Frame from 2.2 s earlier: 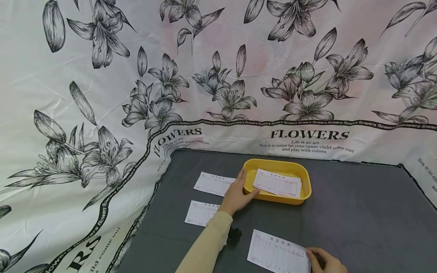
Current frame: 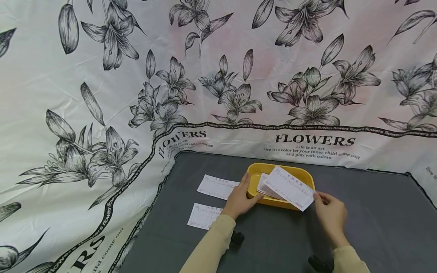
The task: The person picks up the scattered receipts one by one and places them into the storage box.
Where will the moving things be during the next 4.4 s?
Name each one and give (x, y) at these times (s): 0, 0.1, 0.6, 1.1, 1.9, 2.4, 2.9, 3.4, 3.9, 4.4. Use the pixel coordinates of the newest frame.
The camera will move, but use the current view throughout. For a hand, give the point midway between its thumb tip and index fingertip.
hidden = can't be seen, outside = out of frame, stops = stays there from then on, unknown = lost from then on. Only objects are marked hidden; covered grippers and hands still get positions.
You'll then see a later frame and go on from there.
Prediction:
white paper receipt: (289, 188) (288, 187) (287, 187) (283, 188) stops
right hand: (318, 193) (317, 191) (311, 185) (308, 185) (306, 186) (303, 180) (304, 182) (304, 192) stops

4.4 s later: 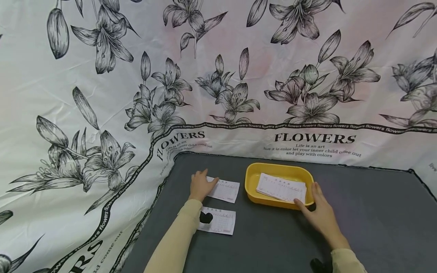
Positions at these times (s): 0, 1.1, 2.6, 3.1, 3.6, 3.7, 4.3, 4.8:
white paper receipt: (221, 190) (220, 189) (216, 176) (223, 164) (248, 168) (253, 172) (265, 185) (273, 190)
left hand: (216, 173) (210, 178) (201, 174) (206, 166) (230, 166) (235, 167) (249, 174) (258, 178)

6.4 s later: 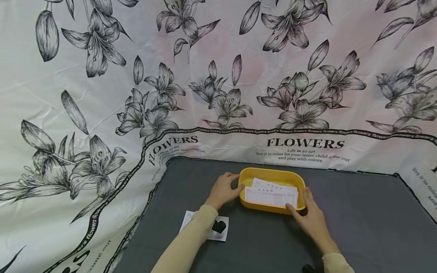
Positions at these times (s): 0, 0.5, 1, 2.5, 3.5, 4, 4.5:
white paper receipt: (216, 231) (216, 231) (216, 231) (205, 229) (211, 221) (227, 212) (248, 201)
left hand: (245, 179) (230, 188) (207, 194) (195, 215) (196, 209) (208, 202) (229, 192)

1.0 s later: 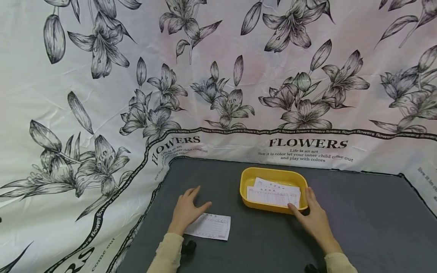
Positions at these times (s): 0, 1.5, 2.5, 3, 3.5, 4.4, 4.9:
white paper receipt: (208, 226) (207, 228) (212, 220) (228, 211) (249, 200) (264, 190) (268, 192)
left hand: (209, 194) (197, 215) (199, 208) (210, 202) (231, 192) (248, 180) (254, 179)

